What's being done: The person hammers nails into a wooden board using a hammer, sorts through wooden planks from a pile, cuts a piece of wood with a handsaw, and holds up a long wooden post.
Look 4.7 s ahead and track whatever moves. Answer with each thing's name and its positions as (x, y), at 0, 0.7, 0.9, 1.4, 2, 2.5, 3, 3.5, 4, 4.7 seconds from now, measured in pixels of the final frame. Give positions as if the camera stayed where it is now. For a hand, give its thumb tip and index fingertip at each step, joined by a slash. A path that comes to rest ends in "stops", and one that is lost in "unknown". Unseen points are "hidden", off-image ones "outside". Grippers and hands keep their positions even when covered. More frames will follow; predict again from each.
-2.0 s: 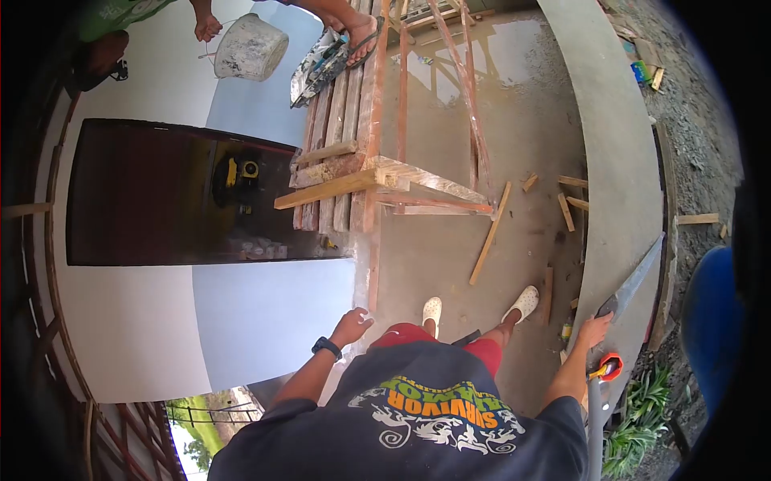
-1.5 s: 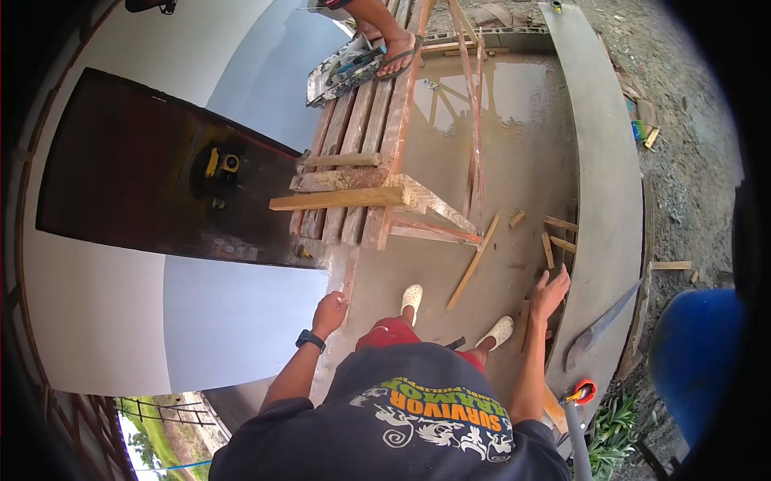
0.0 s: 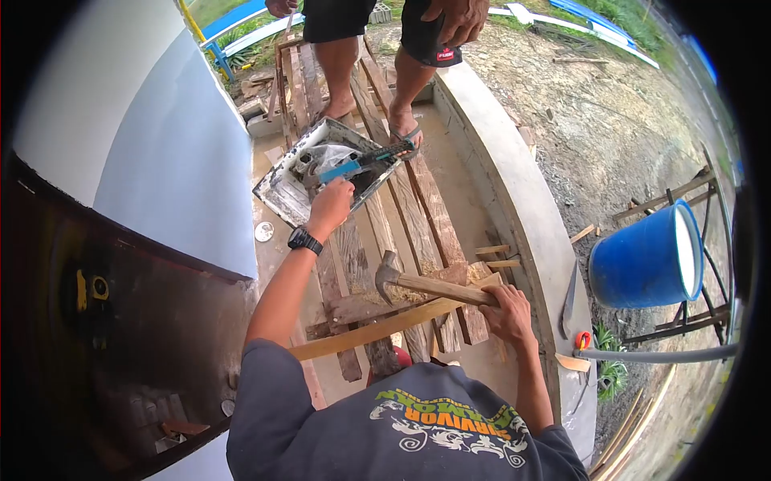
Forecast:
claw hammer with wooden handle: (434, 286) (543, 350) (544, 363) (551, 375) (575, 381) (530, 410) (474, 428) (488, 412) (491, 386) (464, 369)
small metal nail: hidden hidden hidden hidden (520, 407) (494, 432) (421, 434) (459, 445) (468, 413) (444, 275)
left hand: (350, 196)/(352, 193) (365, 199)/(365, 199) (363, 198)/(363, 198) (354, 186)/(353, 187) (520, 400)/(518, 393) (497, 426)/(497, 421) (423, 435)/(423, 422) (450, 448)/(455, 446) (458, 416)/(463, 413) (448, 282)/(445, 274)
right hand: (482, 308)/(487, 292) (525, 382)/(520, 386) (520, 389)/(513, 396) (527, 394)/(520, 400) (539, 412)/(543, 404) (507, 440)/(512, 434) (449, 457)/(454, 455) (467, 443)/(474, 436) (471, 423)/(479, 416) (434, 395)/(439, 394)

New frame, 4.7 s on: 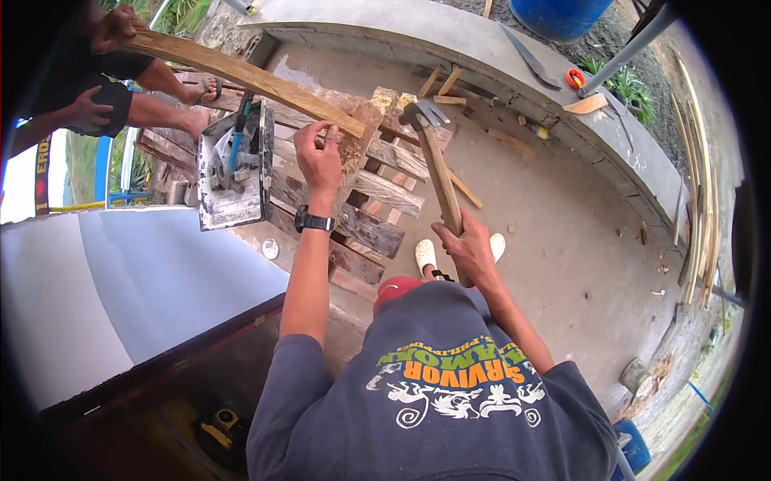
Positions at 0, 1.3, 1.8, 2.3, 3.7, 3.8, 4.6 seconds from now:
claw hammer with wooden handle: (440, 178) (428, 142) (443, 179) (437, 193) (418, 189) (433, 193) (429, 179)
small metal nail: (329, 126) (356, 132) (372, 143) (381, 139) stops
left hand: (337, 127)/(331, 125) (358, 131)/(357, 129) (370, 145)/(366, 139) (380, 140)/(379, 136) (379, 147)/(381, 139) (378, 148)/(378, 139) (379, 145)/(377, 145)
right hand: (436, 227)/(449, 222) (426, 195)/(438, 185) (438, 231)/(449, 225) (441, 246)/(451, 237) (422, 239)/(431, 233) (427, 241)/(438, 237) (445, 227)/(455, 219)

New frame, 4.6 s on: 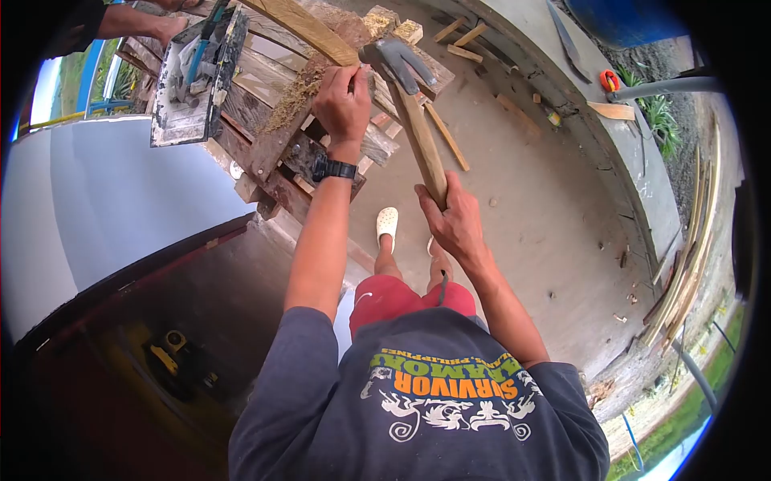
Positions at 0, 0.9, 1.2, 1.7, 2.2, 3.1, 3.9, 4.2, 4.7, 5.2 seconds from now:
claw hammer with wooden handle: (414, 125) (429, 126) (425, 116) (411, 110) (419, 104) (405, 108) (517, 226) (527, 224) (505, 225) (484, 209)
long light wooden post: (295, 18) (295, 18) (295, 18) (279, 21) (272, 12) outside (328, 72) stops
small metal nail: (364, 66) (366, 70) hidden hidden hidden hidden (323, 142) (323, 131) (329, 86) (351, 82)
left hand: (360, 70)/(358, 70) (362, 71)/(355, 72) (351, 71)/(333, 65) (331, 35)/(316, 41) (334, 38)/(322, 45) (335, 42)/(319, 48) (310, 138)/(315, 125) (312, 132)/(315, 115) (332, 96)/(327, 83) (351, 81)/(347, 78)
right hand: (418, 192)/(434, 184) (428, 187)/(444, 177) (431, 185)/(447, 177) (427, 178)/(445, 170) (426, 181)/(444, 173) (430, 175)/(447, 167) (507, 273)/(517, 268) (515, 268)/(521, 271) (499, 273)/(510, 271) (484, 264)/(494, 258)

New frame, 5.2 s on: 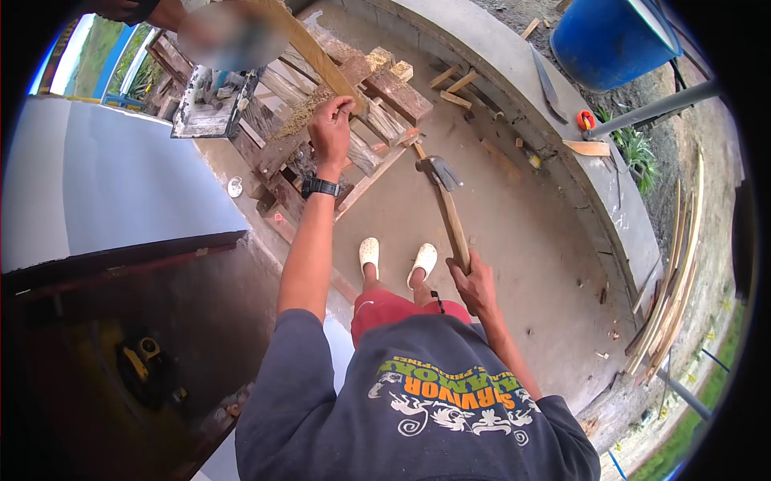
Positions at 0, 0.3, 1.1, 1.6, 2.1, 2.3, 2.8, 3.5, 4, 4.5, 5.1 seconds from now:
claw hammer with wooden handle: (451, 214) (441, 205) (404, 155) (393, 150) (402, 151) (400, 152) (407, 144) (402, 127) (425, 123) (415, 148) (423, 153)
long light wooden post: (311, 51) (311, 51) (311, 51) (311, 51) (311, 51) (311, 51) (311, 51) (341, 99) (341, 93) (325, 71) (280, 1)
left hand: (351, 103)/(348, 100) (353, 100)/(350, 97) (353, 106)/(353, 101) (353, 106)/(353, 102) (357, 110)/(354, 104) (357, 108)/(353, 105) (356, 109)/(353, 106) (336, 70)/(321, 65) (339, 69)/(321, 63) (340, 66)/(321, 61) (332, 65)/(318, 58)
right hand: (450, 262)/(460, 259) (442, 250)/(452, 246) (403, 205)/(416, 198) (403, 192)/(415, 186) (407, 200)/(420, 194) (404, 195)/(418, 188) (413, 190)/(426, 185) (407, 180)/(419, 175) (413, 183)/(426, 179) (412, 187)/(423, 183) (420, 195)/(434, 202)

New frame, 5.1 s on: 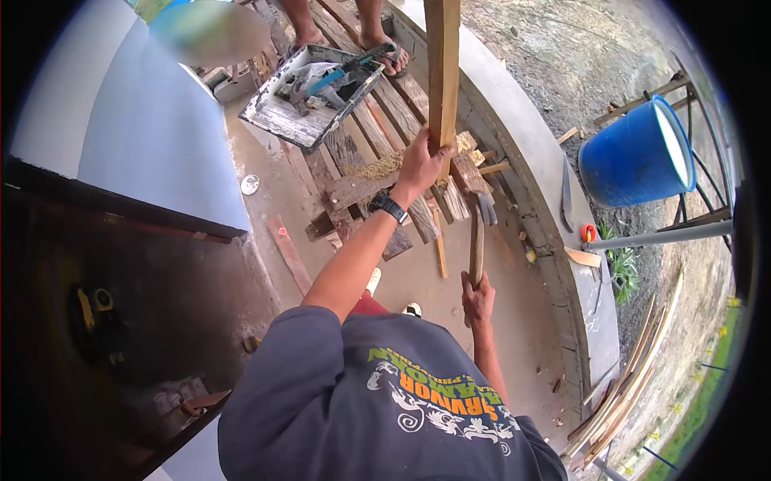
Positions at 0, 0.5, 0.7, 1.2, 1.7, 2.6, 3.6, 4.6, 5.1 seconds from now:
claw hammer with wooden handle: (477, 240) (473, 323) (462, 331) (450, 337) (473, 321) (496, 251) (468, 214) (450, 242) (453, 235)
small metal nail: hidden hidden hidden hidden (324, 83) (469, 295) (439, 220) (450, 176) (448, 176)
left hand: (450, 145)/(436, 129) (346, 87)/(350, 87) (344, 90)/(343, 92) (341, 83)/(338, 81) (328, 84)/(326, 86) (472, 288)/(468, 285) (439, 223)/(437, 219) (447, 176)/(448, 172) (445, 176)/(449, 174)
right hand: (464, 274)/(471, 282) (452, 343)/(454, 350) (442, 346)/(443, 353) (430, 352)/(435, 361) (451, 337)/(451, 347) (473, 298)/(477, 289) (444, 253)/(452, 255) (430, 274)/(438, 277) (430, 268)/(438, 272)

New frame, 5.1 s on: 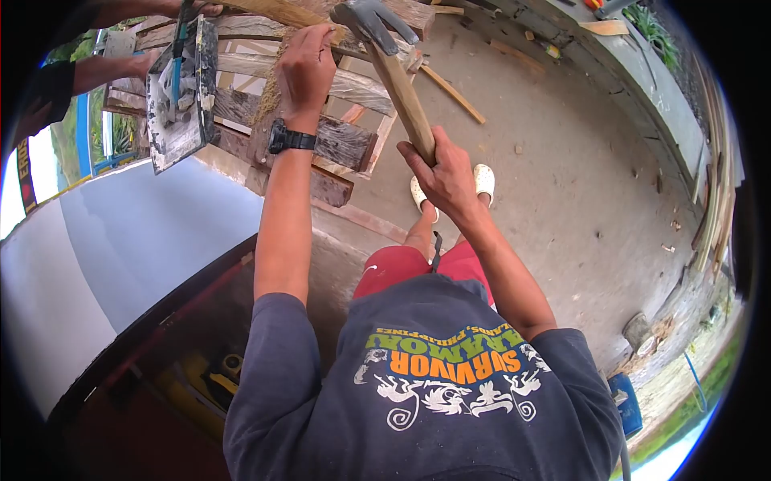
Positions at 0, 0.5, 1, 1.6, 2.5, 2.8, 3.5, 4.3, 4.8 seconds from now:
claw hammer with wooden handle: (400, 87) (403, 87) (409, 76) (421, 69) (409, 66) (408, 65) (419, 50) (419, 64) (419, 63)
long light wooden post: (283, 10) (283, 10) (283, 10) (283, 10) (283, 10) (283, 10) (312, 30) (234, 3) outside
left hand: (329, 33)/(329, 28) (330, 38)/(330, 29) (338, 36)/(329, 31) (331, 38)/(324, 38) (332, 42)/(328, 43) (330, 38)/(324, 39) (306, 40)/(300, 35) (333, 36)/(321, 47) (332, 39)/(321, 46)
right hand: (403, 149)/(422, 144) (407, 144)/(423, 137) (423, 133)/(440, 126) (434, 119)/(448, 109) (435, 115)/(448, 104) (438, 110)/(452, 101) (441, 112)/(455, 105) (444, 111)/(462, 105) (447, 115)/(465, 106)

